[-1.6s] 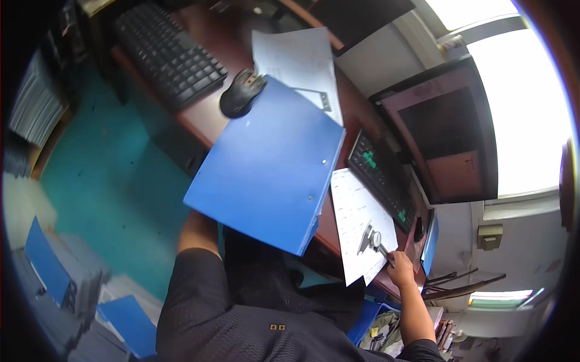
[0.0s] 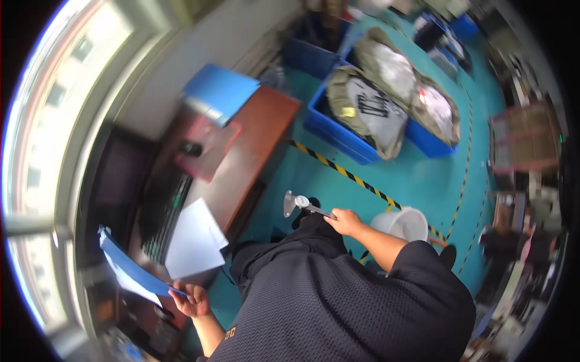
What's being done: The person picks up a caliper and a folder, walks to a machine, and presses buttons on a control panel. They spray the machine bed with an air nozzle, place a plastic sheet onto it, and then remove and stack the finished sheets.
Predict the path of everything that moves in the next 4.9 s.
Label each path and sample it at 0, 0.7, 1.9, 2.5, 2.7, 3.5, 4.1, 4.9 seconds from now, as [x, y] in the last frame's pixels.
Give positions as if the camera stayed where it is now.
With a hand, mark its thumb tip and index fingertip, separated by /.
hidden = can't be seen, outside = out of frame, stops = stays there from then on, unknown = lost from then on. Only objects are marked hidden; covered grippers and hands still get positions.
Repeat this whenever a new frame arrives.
metal dial caliper: [313, 208] [422, 198] [497, 249] [493, 295] [490, 305] [449, 346] outside outside
blue folder with paper drawing: [138, 270] [399, 150] [506, 224] [497, 276] [494, 286] [451, 344] outside outside
left hand: [167, 290]/[170, 283] [406, 156]/[403, 155] [514, 214]/[508, 217] [509, 273]/[504, 274] [501, 287]/[498, 287] [458, 349]/[459, 349] outside outside
right hand: [326, 219]/[336, 220] [410, 208]/[400, 218] [496, 248]/[492, 242] [496, 287]/[490, 289] [494, 297]/[488, 299] [451, 342]/[452, 337] outside outside

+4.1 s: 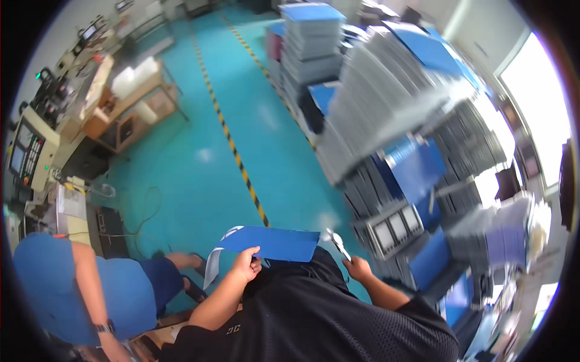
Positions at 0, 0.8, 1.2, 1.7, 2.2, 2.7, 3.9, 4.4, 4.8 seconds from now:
metal dial caliper: [341, 246] [266, 67] [250, 40] [237, 18] [225, 10] [216, 4] outside outside outside
blue folder with paper drawing: [270, 244] [210, 130] [203, 80] [197, 58] [184, 44] [191, 27] outside stops
left hand: [257, 246]/[254, 252] [188, 101]/[189, 104] [185, 51]/[185, 52] [182, 33]/[183, 34] [177, 23]/[177, 24] [183, 9]/[183, 10] [185, 2]/[186, 4] stops
right hand: [343, 261]/[351, 266] [273, 74]/[281, 76] [256, 66]/[262, 68] [241, 21]/[243, 23] [226, 25]/[229, 26] [218, 6]/[221, 8] outside outside outside

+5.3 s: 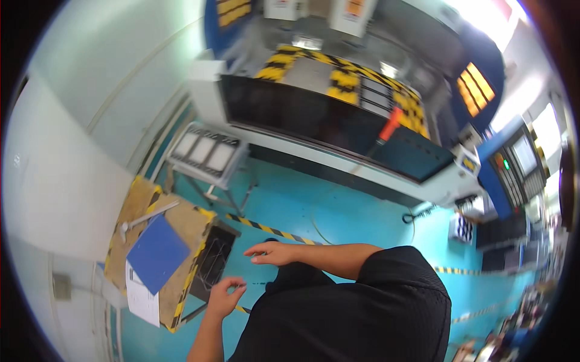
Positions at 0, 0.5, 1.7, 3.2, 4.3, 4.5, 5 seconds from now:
small USB drive with key ring: hidden [447, 207] [518, 141] [519, 133] stops
left hand: [244, 288]/[240, 284] [431, 213]/[434, 206] [440, 193]/[437, 194] [385, 195]/[381, 195] [447, 207]/[446, 204] [472, 197]/[472, 192] [502, 176]/[509, 171]
right hand: [254, 262]/[247, 254] [435, 210]/[426, 207] [513, 145]/[516, 143] [496, 187]/[503, 187] [528, 179]/[537, 173] stops

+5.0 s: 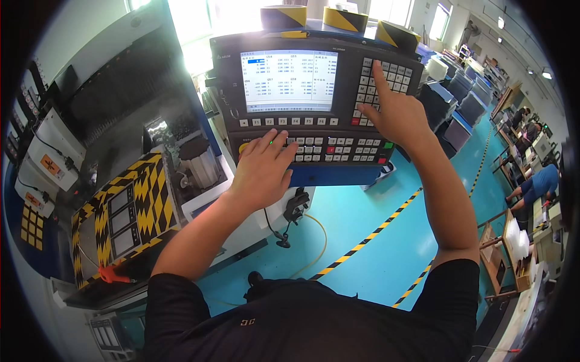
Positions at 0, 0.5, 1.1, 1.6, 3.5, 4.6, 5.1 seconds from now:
right hand: [366, 106]/[380, 62] [365, 109]/[378, 63] [365, 108]/[379, 63] [374, 108]/[389, 69] [381, 110]/[400, 95] [386, 124]/[400, 103] [386, 123]/[400, 104]

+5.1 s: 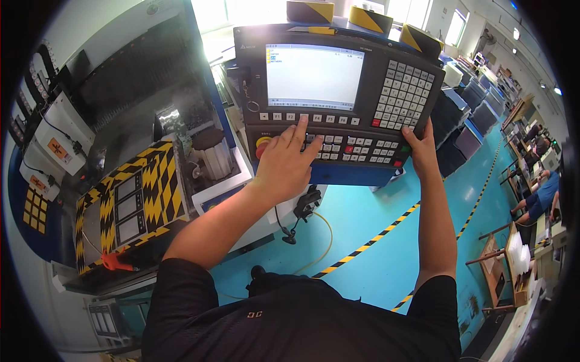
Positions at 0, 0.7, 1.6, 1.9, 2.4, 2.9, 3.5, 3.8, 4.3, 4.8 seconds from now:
left hand: [305, 165]/[319, 138] [306, 167]/[319, 138] [294, 166]/[300, 124] [285, 172]/[293, 133] [289, 169]/[299, 132] [292, 170]/[300, 133] [296, 170]/[308, 130] [290, 172]/[302, 136] unknown

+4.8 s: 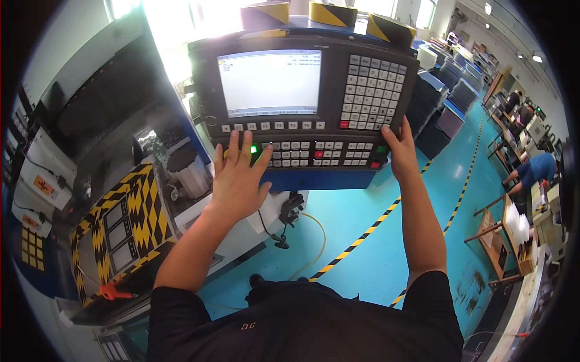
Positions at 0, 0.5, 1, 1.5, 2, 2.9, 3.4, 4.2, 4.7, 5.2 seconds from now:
orange air nozzle gun: [112, 292] [112, 292] [112, 292] [112, 292] [119, 299] [70, 313] [78, 311] [72, 269] [80, 312] [69, 281]
left hand: [266, 184]/[270, 147] [266, 182]/[267, 150] [272, 185]/[269, 147] [258, 340]/[255, 333] outside outside outside stops
right hand: [385, 126]/[395, 110] [386, 129]/[394, 111] [389, 129]/[399, 115] [302, 272]/[306, 270] [144, 289]/[150, 278] [99, 311]/[102, 302] [107, 317]/[109, 312] [94, 264]/[105, 263] [108, 319]/[109, 313] [93, 277]/[101, 275]

